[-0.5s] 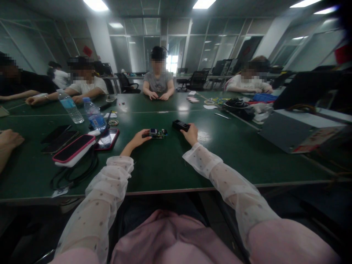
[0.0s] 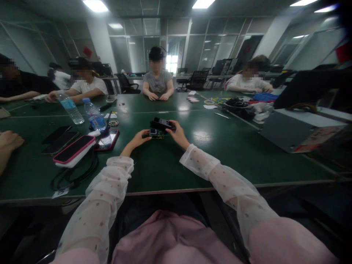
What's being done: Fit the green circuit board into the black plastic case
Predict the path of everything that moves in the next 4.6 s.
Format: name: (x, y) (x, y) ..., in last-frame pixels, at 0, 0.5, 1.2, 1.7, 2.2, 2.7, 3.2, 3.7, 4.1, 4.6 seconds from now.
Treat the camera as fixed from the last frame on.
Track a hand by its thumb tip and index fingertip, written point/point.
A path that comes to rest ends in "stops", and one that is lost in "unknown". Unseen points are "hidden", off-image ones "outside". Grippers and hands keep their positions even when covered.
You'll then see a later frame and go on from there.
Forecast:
black plastic case: (162, 125) (160, 128) (159, 128) (158, 133) stops
right hand: (167, 128)/(170, 120) (166, 131)/(167, 123) (166, 131)/(166, 123) (165, 138)/(165, 129) stops

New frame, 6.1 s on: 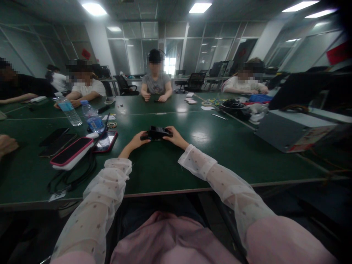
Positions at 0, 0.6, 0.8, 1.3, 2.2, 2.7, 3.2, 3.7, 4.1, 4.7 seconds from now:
black plastic case: (159, 132) (177, 124) (178, 126) (177, 127) (177, 127) (176, 126) (161, 130) (156, 135) stops
right hand: (164, 138)/(166, 129) (176, 129)/(183, 123) (179, 130)/(185, 124) (177, 132)/(185, 123) (179, 132)/(184, 126) (178, 131)/(183, 125) (164, 134)/(167, 126) (163, 141)/(163, 131) stops

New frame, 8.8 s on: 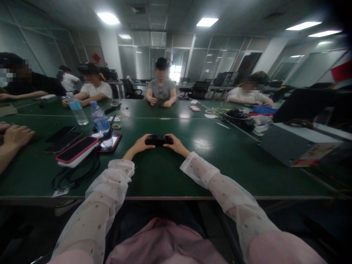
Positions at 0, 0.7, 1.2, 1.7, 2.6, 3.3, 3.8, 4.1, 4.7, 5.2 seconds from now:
black plastic case: (159, 140) (179, 129) (183, 133) (184, 133) (183, 133) (183, 133) (173, 132) (166, 131) (159, 139) (158, 139)
right hand: (164, 145)/(165, 136) (178, 134)/(185, 127) (184, 137)/(190, 132) (183, 135)/(193, 129) (183, 137)/(190, 131) (184, 137)/(190, 131) unknown

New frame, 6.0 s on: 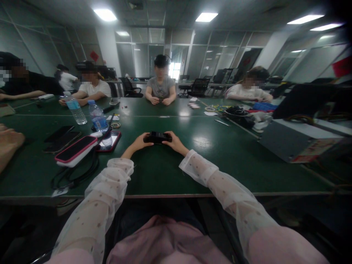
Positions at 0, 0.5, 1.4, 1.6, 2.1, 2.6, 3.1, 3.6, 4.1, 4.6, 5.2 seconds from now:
black plastic case: (158, 137) (179, 125) (183, 131) (183, 131) (183, 131) (164, 130) (158, 137) stops
right hand: (163, 142)/(165, 134) (179, 130)/(186, 125) (183, 135)/(190, 129) (183, 134)/(190, 129) (184, 135)/(190, 129) (166, 135)/(170, 128) (163, 142)/(165, 133) (164, 144)/(164, 135) stops

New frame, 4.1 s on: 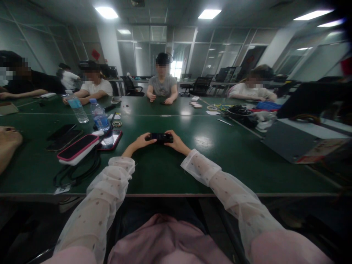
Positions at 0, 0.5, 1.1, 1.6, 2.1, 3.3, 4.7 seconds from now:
black plastic case: (159, 138) (159, 138) (159, 138) (159, 137) (159, 137) (159, 137) (186, 130)
right hand: (165, 144)/(165, 134) (165, 144)/(165, 134) (164, 145)/(164, 135) (164, 144)/(165, 134) (164, 144)/(164, 133) (165, 142)/(166, 133) (186, 134)/(193, 128)

